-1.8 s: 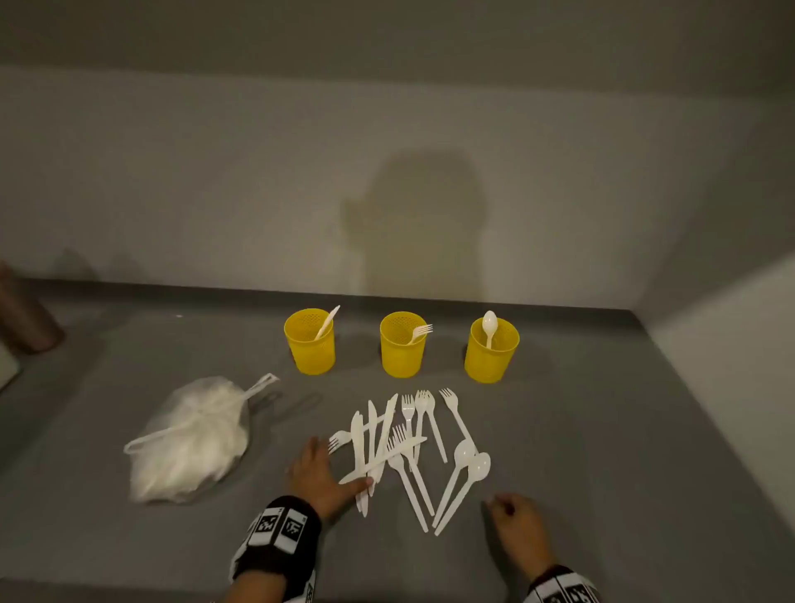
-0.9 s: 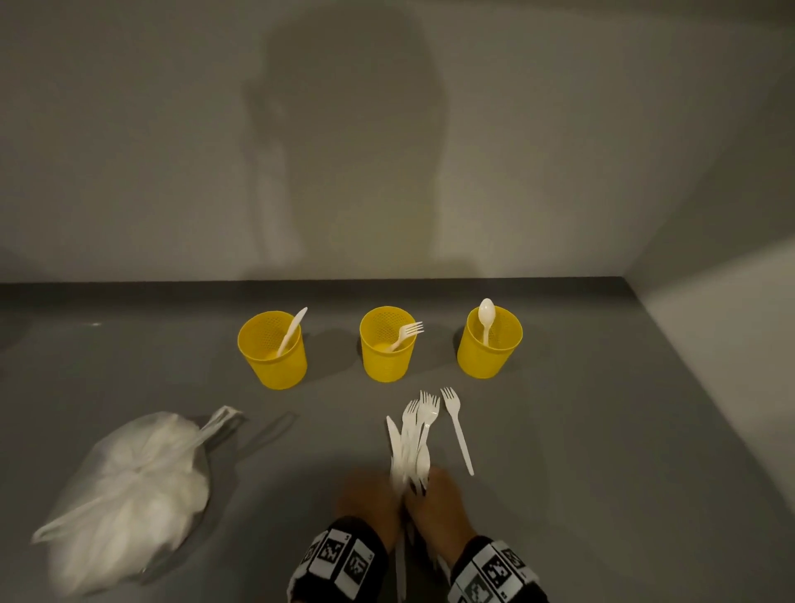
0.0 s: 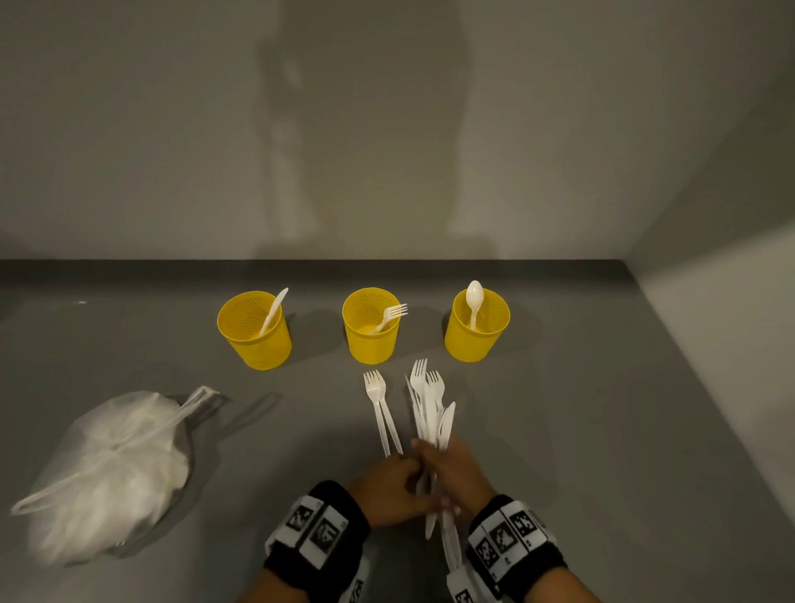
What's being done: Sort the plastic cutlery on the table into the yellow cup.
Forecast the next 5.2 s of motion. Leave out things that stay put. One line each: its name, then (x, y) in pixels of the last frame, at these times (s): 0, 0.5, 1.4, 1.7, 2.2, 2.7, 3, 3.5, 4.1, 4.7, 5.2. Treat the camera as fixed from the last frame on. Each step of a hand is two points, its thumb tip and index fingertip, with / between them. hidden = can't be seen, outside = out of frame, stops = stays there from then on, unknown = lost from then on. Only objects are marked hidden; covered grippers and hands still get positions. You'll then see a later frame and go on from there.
bunch of mixed white plastic cutlery: (431, 429) (468, 399) (461, 390) (487, 391) (459, 392) (487, 374) (485, 372) (473, 363) (470, 371) (499, 351) (511, 348)
small bunch of white plastic forks: (380, 408) (382, 407) (377, 438) (377, 408) (410, 385) (353, 279) (374, 291) (387, 298) stops
white plastic fork: hidden hidden hidden (466, 323) (436, 316) (476, 296) (472, 301) (446, 300) (375, 261) hidden hidden
left hand: (450, 495)/(430, 485) (394, 409)/(368, 416) (355, 462)/(351, 445) (380, 433)/(384, 425) (416, 407)/(425, 399) (362, 289)/(361, 285) (377, 298)/(368, 300) (402, 309)/(395, 295) (381, 278)/(381, 269) (399, 329)/(401, 325) (431, 404)/(451, 408)
right hand: (416, 440)/(414, 435) (460, 425)/(459, 394) (437, 403)/(452, 412) (452, 389)/(458, 393) (424, 386)/(425, 394) (458, 368)/(459, 372) (457, 367)/(456, 370) (442, 365)/(445, 367) (437, 369)/(442, 374) (492, 318)/(481, 320) (506, 310)/(491, 323)

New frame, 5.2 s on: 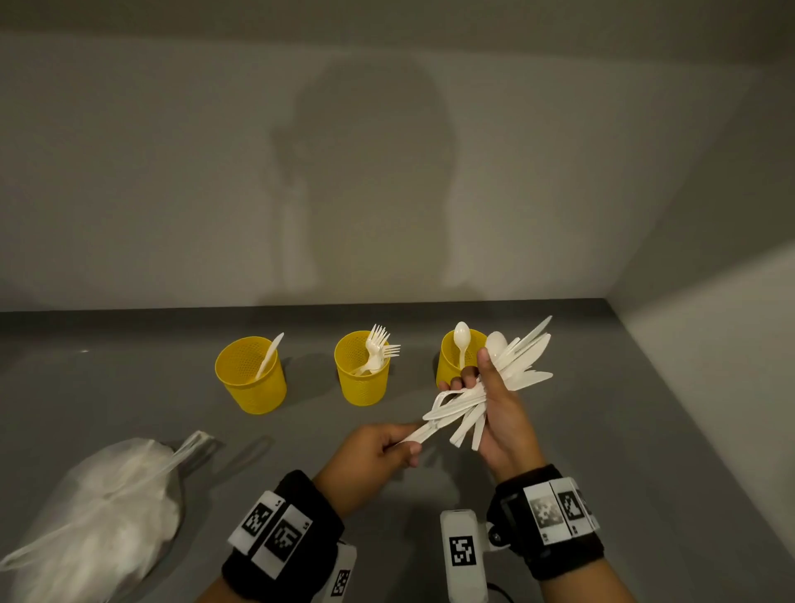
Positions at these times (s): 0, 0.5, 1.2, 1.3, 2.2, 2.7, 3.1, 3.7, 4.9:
bunch of mixed white plastic cutlery: (491, 385) (535, 379) (407, 412) (410, 412) (413, 420) (419, 423) (410, 409) (410, 416) (446, 415)
pair of white plastic knives: (425, 431) (357, 396) (229, 330) (244, 342) stops
white plastic knife: hidden hidden hidden hidden (405, 363) (243, 292) (258, 348) hidden hidden
left hand: (418, 442)/(436, 445) (334, 439)/(350, 423) (239, 347)/(235, 347) (250, 356)/(239, 356) (404, 369)/(401, 361) (243, 280)/(232, 278) (250, 342)/(222, 332) (402, 397)/(394, 396) (340, 334)/(350, 323)
right hand: (485, 349)/(471, 362) (531, 347)/(520, 361) (376, 406)/(388, 411) (375, 410)/(391, 407) (372, 439)/(388, 424) (384, 428)/(397, 430) (377, 417)/(391, 408) (374, 427)/(372, 393) (417, 413)/(414, 395)

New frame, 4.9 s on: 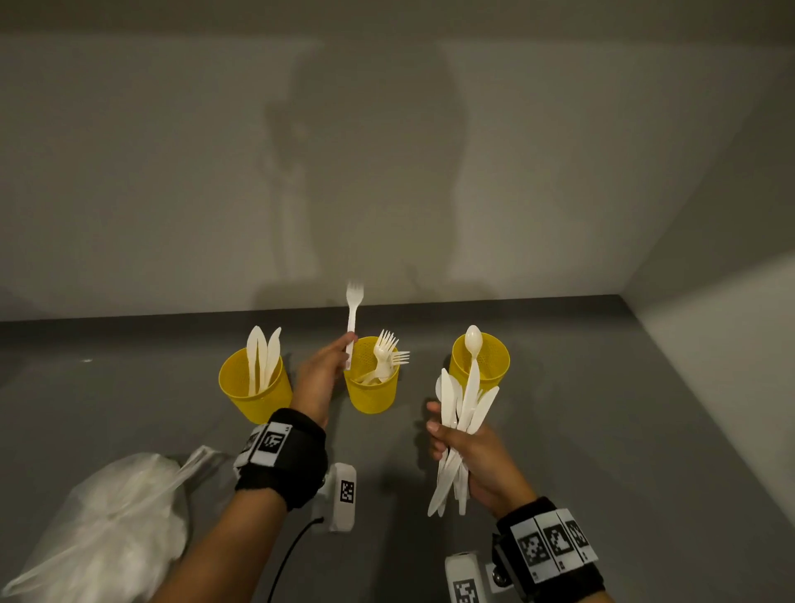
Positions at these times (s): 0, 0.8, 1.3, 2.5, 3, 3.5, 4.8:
bunch of mixed white plastic cutlery: (460, 429) (460, 423) (461, 416) (424, 428) (423, 422) (428, 425) (590, 441)
few white plastic knives: hidden hidden (453, 411) (274, 331) (264, 344) (263, 357) (263, 357)
pair of white plastic spoons: hidden hidden (460, 377) (414, 392) (415, 389) (409, 394) (478, 315)
white plastic knife: hidden hidden hidden (451, 397) (449, 392) (448, 392) (602, 420)
white plastic fork: hidden hidden hidden hidden hidden (432, 418) (580, 446)
left hand: (347, 345)/(357, 332) (379, 353)/(377, 357) (414, 424)/(432, 435) (288, 369)/(291, 364) (256, 365)/(249, 368) (258, 364)/(249, 361) (489, 320)/(484, 322)
right hand: (429, 427)/(425, 408) (432, 411)/(430, 397) (438, 405)/(433, 394) (404, 415)/(401, 423) (401, 410)/(397, 414) (403, 423)/(389, 415) (556, 432)/(547, 443)

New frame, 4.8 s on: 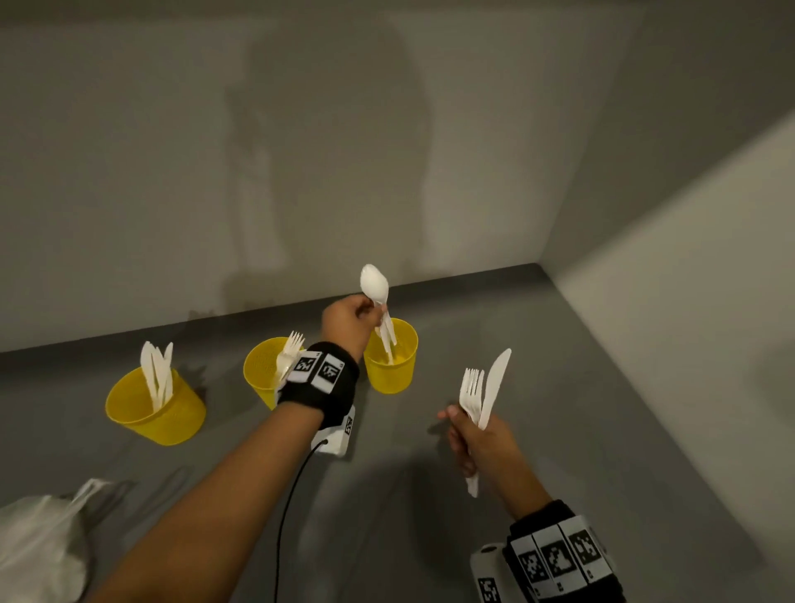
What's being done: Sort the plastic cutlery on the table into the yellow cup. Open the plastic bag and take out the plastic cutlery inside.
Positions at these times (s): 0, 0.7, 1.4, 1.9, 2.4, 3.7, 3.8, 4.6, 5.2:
clear plastic bag of cutlery: (40, 547) (40, 547) (40, 547) (40, 547) (40, 547) hidden hidden (339, 527) (308, 555)
bunch of mixed white plastic cutlery: (479, 410) (374, 398) hidden hidden hidden hidden hidden hidden hidden
pair of white plastic spoons: (379, 301) (396, 331) stops
white plastic knife: (493, 388) (369, 391) (64, 386) (149, 389) hidden hidden hidden hidden hidden
white plastic fork: (471, 416) (379, 406) (301, 425) (264, 328) hidden hidden hidden hidden hidden
left hand: (383, 305)/(381, 308) (383, 415)/(371, 412) (80, 386)/(93, 383) (105, 402)/(106, 398) unknown
right hand: (450, 406)/(440, 419) (367, 409)/(360, 391) (291, 437)/(293, 425) (250, 348)/(258, 341) unknown

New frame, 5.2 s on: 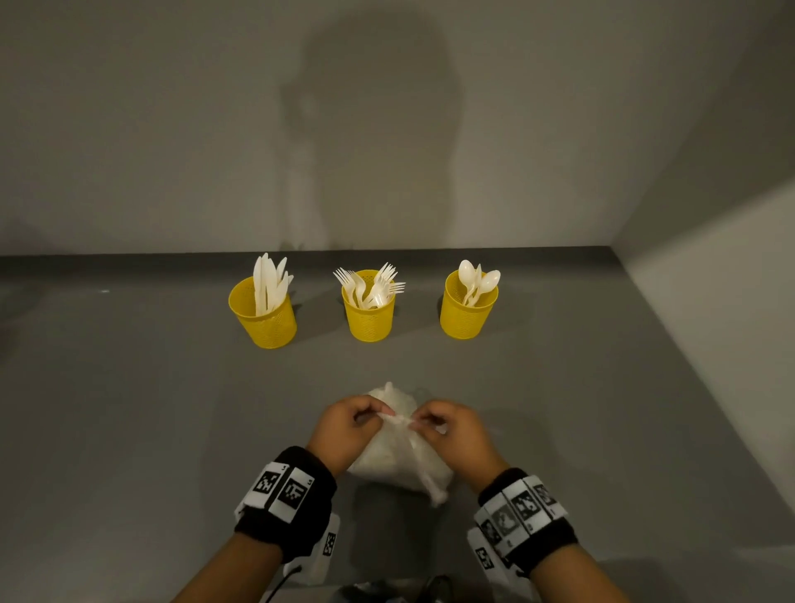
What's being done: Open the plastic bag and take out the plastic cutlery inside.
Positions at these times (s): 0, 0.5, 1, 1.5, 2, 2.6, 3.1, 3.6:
left hand: (375, 421)/(393, 420) (398, 442)/(383, 419) (332, 405)/(349, 390) (361, 425)/(351, 414) (327, 397)/(314, 392) (349, 437)/(346, 438) (335, 415)/(351, 408) (357, 433)/(362, 430)
right hand: (413, 425)/(412, 426) (416, 431)/(432, 403) (470, 424)/(465, 428) (467, 407)/(458, 409) (467, 424)/(478, 412) (479, 410)/(473, 412) (459, 405)/(448, 399) (444, 435)/(458, 425)

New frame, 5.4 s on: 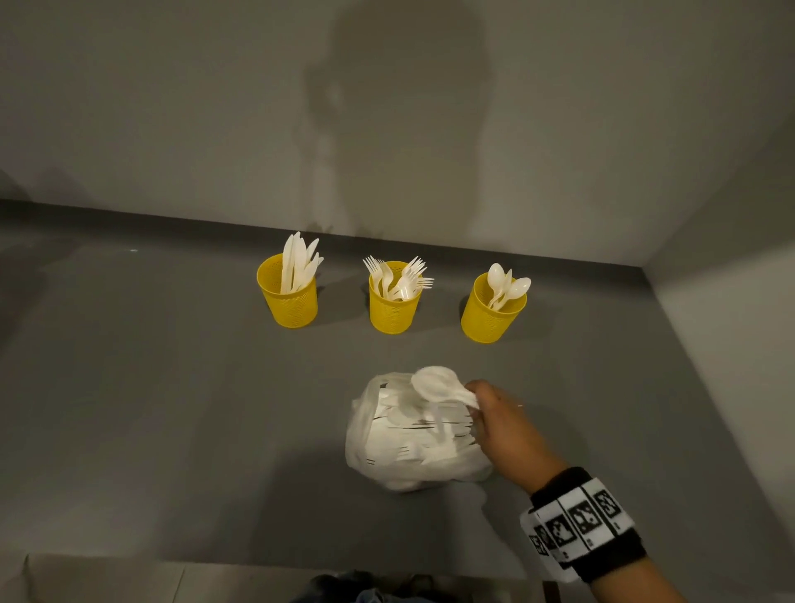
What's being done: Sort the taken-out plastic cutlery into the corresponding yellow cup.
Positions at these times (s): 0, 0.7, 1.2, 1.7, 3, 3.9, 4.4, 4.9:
bunch of white plastic spoons: hidden hidden (457, 349) (476, 332) (472, 317) (501, 333) (520, 311) hidden
white plastic fork: hidden hidden (442, 389) (402, 330) hidden hidden hidden hidden
white plastic fork: hidden hidden hidden hidden (460, 318) (395, 251) (385, 277) (385, 277)

